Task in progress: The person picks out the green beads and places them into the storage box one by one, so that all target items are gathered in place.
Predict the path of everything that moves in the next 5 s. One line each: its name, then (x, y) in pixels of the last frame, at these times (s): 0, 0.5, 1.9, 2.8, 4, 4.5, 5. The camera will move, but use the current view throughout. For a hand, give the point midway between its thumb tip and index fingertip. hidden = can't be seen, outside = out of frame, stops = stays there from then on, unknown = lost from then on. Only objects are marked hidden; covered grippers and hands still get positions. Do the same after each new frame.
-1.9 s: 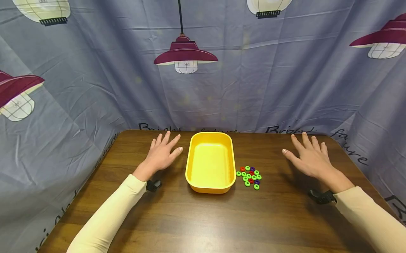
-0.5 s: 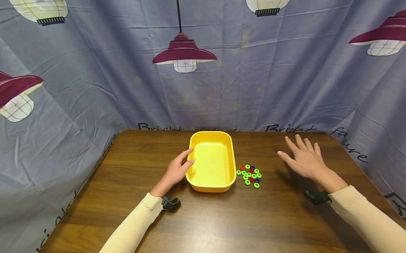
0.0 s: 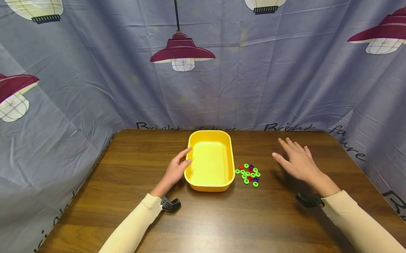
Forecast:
green ring bead: (258, 174) (258, 174) (258, 174) (258, 174) (244, 158) (221, 158) (205, 165)
right hand: (280, 146) (268, 158) (262, 175) (262, 176) (248, 160) (224, 160) (208, 167)

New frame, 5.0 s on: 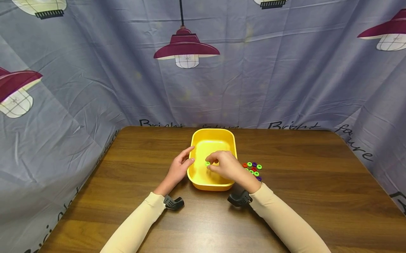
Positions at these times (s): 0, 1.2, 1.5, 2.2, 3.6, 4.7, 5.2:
green ring bead: (208, 163) (199, 177) stops
right hand: (211, 165) (204, 179) (206, 179) (205, 178) (244, 154) (263, 167) (263, 168)

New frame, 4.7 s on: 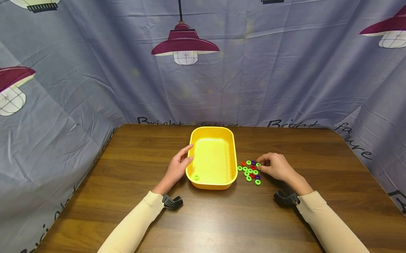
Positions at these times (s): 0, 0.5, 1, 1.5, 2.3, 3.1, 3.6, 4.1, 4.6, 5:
green ring bead: (258, 164) (258, 165) (259, 162) (253, 155) (228, 152) (202, 161) (196, 164) (199, 169) (200, 174) (200, 176)
right hand: (262, 166) (263, 167) (264, 164) (258, 156) (232, 154) (205, 163) (201, 166) (202, 171) (207, 177) (206, 179)

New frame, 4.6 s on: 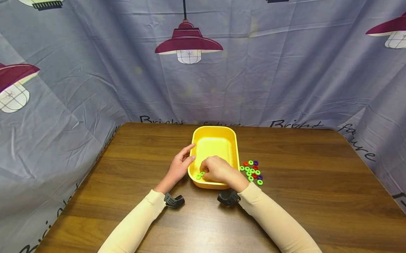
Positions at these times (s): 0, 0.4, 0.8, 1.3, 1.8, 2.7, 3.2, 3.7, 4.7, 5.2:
right hand: (209, 176) (208, 179) (207, 178) (209, 164) (236, 149) (255, 161) (255, 163) (255, 164) (256, 162) (255, 157)

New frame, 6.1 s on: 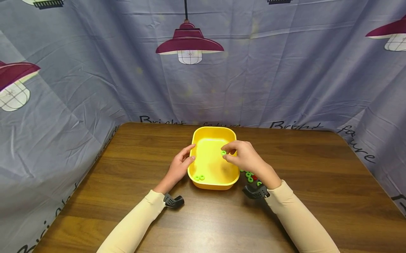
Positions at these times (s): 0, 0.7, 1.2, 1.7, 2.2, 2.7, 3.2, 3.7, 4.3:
green ring bead: (223, 153) (207, 160) (200, 163) (199, 168) (200, 171) stops
right hand: (227, 154) (210, 161) (205, 166) (204, 170) (204, 173) (206, 174) (206, 173) (215, 157) (246, 154)

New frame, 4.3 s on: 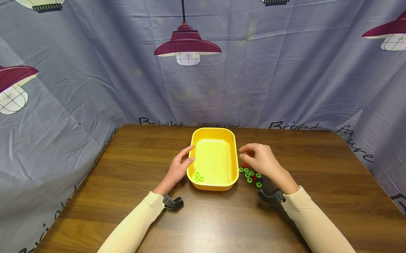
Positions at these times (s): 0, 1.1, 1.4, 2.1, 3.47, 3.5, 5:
green ring bead: (258, 176) (258, 176) (258, 176) (258, 177) (253, 165) (252, 165) (210, 161)
right hand: (245, 155) (265, 176) (264, 177) (263, 179) (257, 167) (257, 166) (214, 163)

